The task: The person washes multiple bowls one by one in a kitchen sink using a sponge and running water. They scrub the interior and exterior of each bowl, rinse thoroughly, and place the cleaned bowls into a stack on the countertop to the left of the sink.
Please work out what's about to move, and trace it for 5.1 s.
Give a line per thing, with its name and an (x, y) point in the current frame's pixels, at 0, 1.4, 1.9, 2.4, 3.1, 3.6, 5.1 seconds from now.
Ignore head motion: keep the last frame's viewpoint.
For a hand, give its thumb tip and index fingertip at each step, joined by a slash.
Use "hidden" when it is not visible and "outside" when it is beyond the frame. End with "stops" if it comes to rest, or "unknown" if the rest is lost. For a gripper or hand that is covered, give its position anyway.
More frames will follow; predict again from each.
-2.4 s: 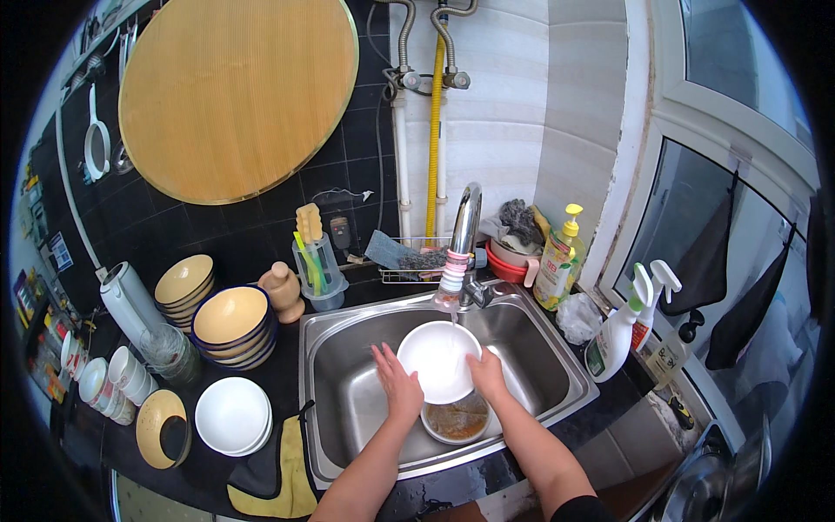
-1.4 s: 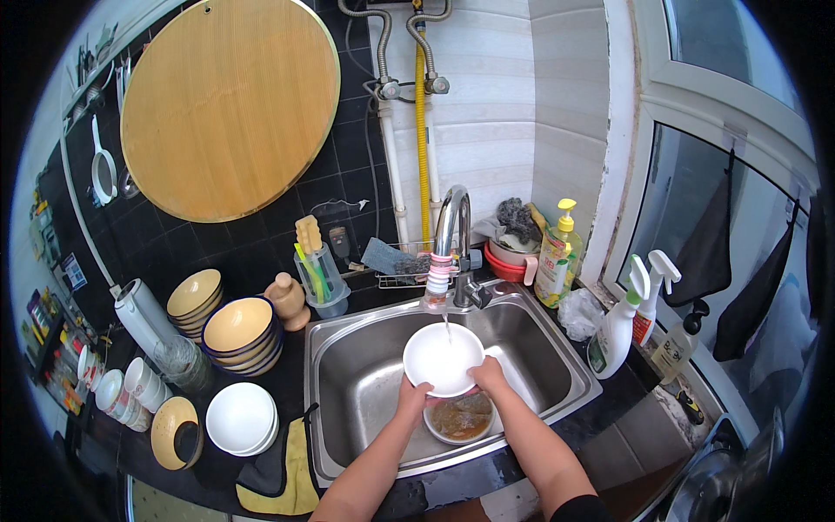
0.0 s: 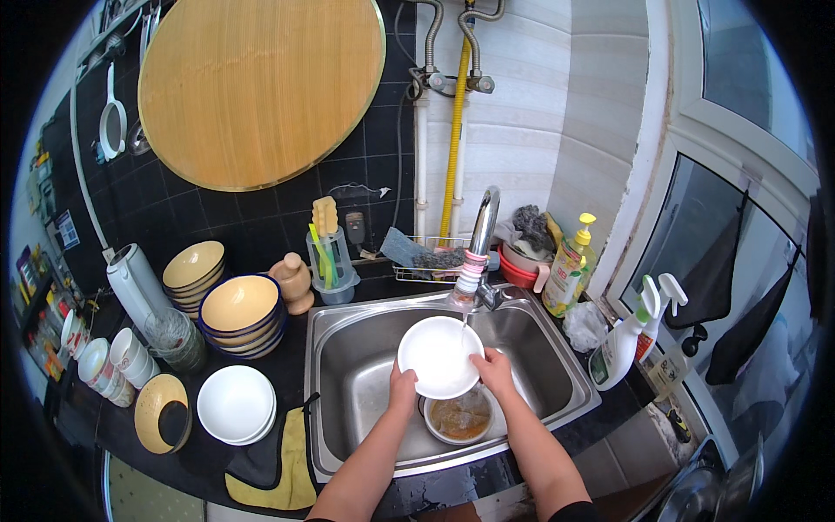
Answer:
white ceramic bowl: (440, 356) (462, 338) (431, 351) (424, 370) (381, 357) (339, 373) (233, 400)
left hand: (419, 375)/(412, 352) (428, 339)/(449, 308) (399, 355)/(409, 324) (405, 360)/(398, 352) (366, 380)/(365, 327) (307, 370)/(287, 331) (216, 385)/(195, 358)
right hand: (472, 356)/(473, 358) (481, 343)/(477, 346) (463, 352)/(461, 358) (449, 376)/(450, 389) (457, 387)/(458, 382) (461, 387)/(461, 383) (441, 414)/(442, 403)

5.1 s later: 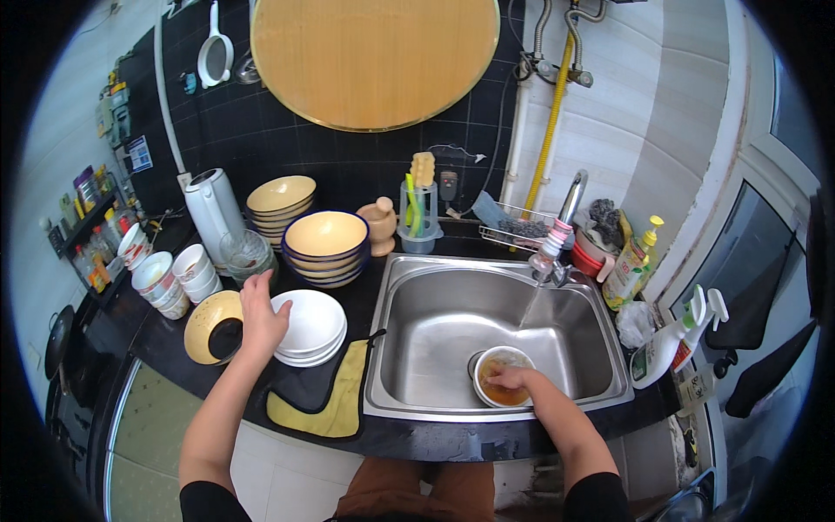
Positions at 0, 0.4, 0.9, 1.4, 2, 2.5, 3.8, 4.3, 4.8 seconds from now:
white ceramic bowl: (504, 377) (504, 377) (504, 381) (505, 377) (504, 339) (504, 335) (499, 329) (501, 338) (517, 335)
gray scrubbing cloth: (497, 375) (502, 379) (511, 381) (508, 372) (504, 358) (495, 348) (526, 324) (507, 333) (551, 306)
left hand: (288, 305)/(274, 276) (460, 341)/(459, 336) (477, 379)/(474, 378) (485, 374)/(479, 382) (484, 337)/(482, 333) (479, 332)/(479, 324) (474, 335)/(470, 316) (477, 329)/(478, 333) (489, 322)/(492, 338)
right hand: (486, 379)/(489, 369) (504, 385)/(508, 381) (504, 396)/(509, 388) (482, 396)/(488, 392) (497, 358)/(501, 365) (501, 360)/(498, 357) (524, 343)/(525, 333) (489, 355)/(501, 349) (536, 315)/(534, 326)

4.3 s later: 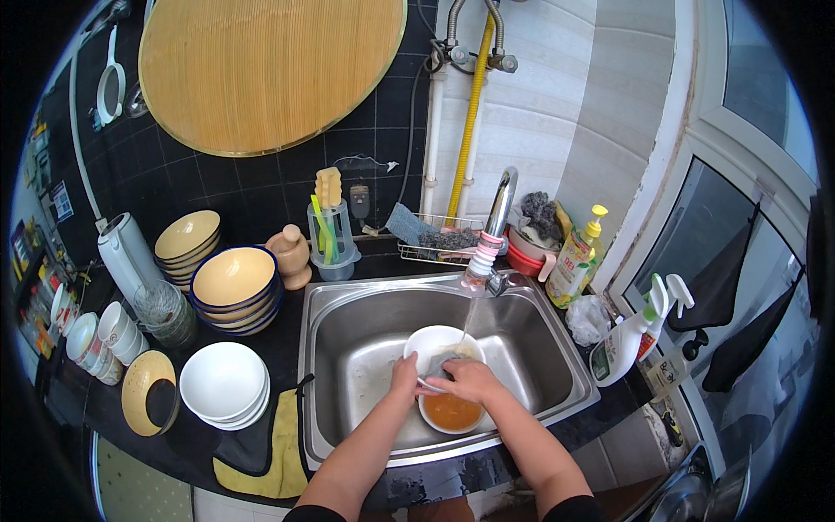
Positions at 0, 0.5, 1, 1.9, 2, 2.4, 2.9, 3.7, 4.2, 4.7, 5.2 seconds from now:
white ceramic bowl: (442, 358) (458, 354) (464, 348) (464, 358) (452, 362) (460, 355) (465, 351) (438, 340) (452, 328) (465, 327) (458, 328)
gray scrubbing cloth: (444, 365) (489, 329) (509, 333) (463, 310) (441, 324) (456, 306) (477, 311) (481, 336) (483, 352) (488, 353) (490, 348)
left hand: (414, 353)/(417, 355) (425, 344)/(433, 357) (446, 363)/(452, 348) (466, 378)/(467, 368) (460, 371)/(461, 363) (464, 375)/(466, 366) (458, 366)/(460, 352) (428, 344)/(429, 331) (433, 328)/(424, 333) (460, 316)/(445, 298) (451, 317)/(436, 300)
right hand: (431, 382)/(445, 370) (476, 332)/(476, 342) (506, 324)/(489, 327) (465, 323)/(464, 305) (450, 338)/(447, 317) (463, 318)/(456, 300) (483, 314)/(470, 310) (480, 326)/(462, 331) (490, 324)/(475, 322) stops

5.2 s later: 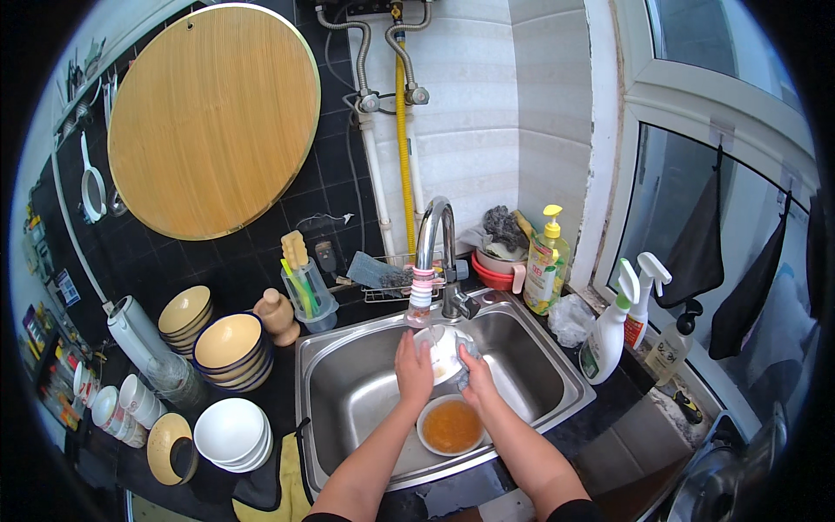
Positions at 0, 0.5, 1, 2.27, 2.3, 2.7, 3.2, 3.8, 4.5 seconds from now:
white ceramic bowl: (442, 355) (427, 376) (440, 382) (434, 376) (430, 375) (427, 383) (435, 376) (447, 366) (442, 363)
gray scrubbing cloth: (465, 369) (463, 354) (461, 338) (452, 342) (450, 341) (447, 342) (447, 427) stops
left hand: (428, 347)/(413, 333) (386, 362)/(403, 363) (433, 400)/(431, 380) (418, 384)/(417, 368) (416, 382)/(415, 366) (421, 383)/(419, 370) (412, 380)/(413, 366) (463, 373)/(462, 350) (431, 378)/(410, 367)
right hand: (463, 347)/(457, 344) (459, 347)/(447, 354) (458, 347)/(453, 346) (464, 350)/(456, 354) (461, 353)/(454, 356) (449, 355)/(460, 345) (471, 362)/(457, 363) (488, 342)/(480, 347) (483, 338)/(474, 344)

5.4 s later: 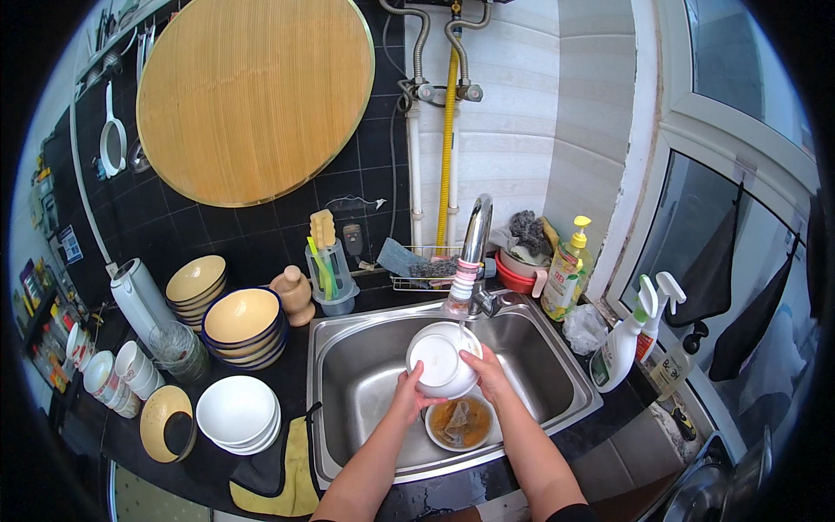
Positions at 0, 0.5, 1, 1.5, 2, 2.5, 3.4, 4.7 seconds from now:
white ceramic bowl: (444, 359) (447, 362) (454, 357) (434, 370) (459, 374) (436, 368) (437, 374) (349, 369)
left hand: (422, 363)/(423, 365) (421, 362)/(432, 366) (422, 365)/(441, 370) (429, 367)/(426, 377) (433, 373)/(432, 372) (416, 382)/(411, 369) (420, 376)/(408, 366) (331, 389)/(324, 343)
right hand: (468, 348)/(463, 344) (479, 343)/(466, 345) (483, 346)/(474, 341) (436, 390)/(435, 385) (434, 397)/(432, 372) (463, 370)/(480, 341) (454, 389)/(454, 391) (466, 378)/(465, 373)

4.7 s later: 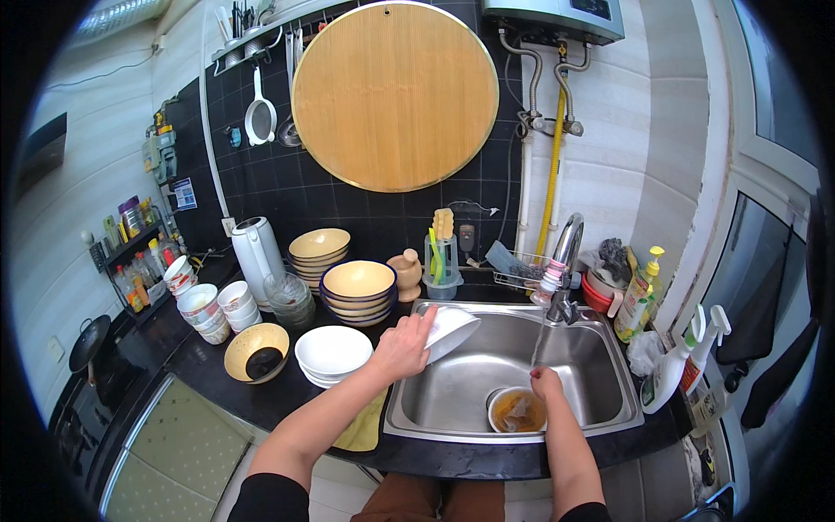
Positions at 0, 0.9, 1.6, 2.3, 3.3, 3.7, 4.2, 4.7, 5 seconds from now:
white ceramic bowl: (445, 333) (330, 338) (335, 344) stops
white ceramic bowl: (518, 412) (518, 412) (518, 412) (516, 404) (519, 374) (519, 375) (515, 373) (536, 397) (525, 384)
gray scrubbing cloth: (518, 411) (518, 411) (512, 416) (503, 407) (512, 384) (509, 380) (516, 380) (512, 350) (540, 361)
left hand: (425, 347)/(432, 305) (302, 341)/(302, 331) (336, 323)/(327, 299) (500, 396)/(492, 402) (500, 365)/(497, 363) (497, 364)/(495, 361) (496, 363)/(494, 360) (512, 391)/(517, 377) (504, 384)/(504, 364)
right hand: (533, 378)/(533, 374) (530, 382)/(531, 378) (501, 421)/(508, 410) (506, 423)/(504, 419) (519, 395)/(519, 392) (516, 399)/(509, 393) (522, 396)/(518, 393) (514, 381)/(513, 381) (543, 376)/(540, 377)

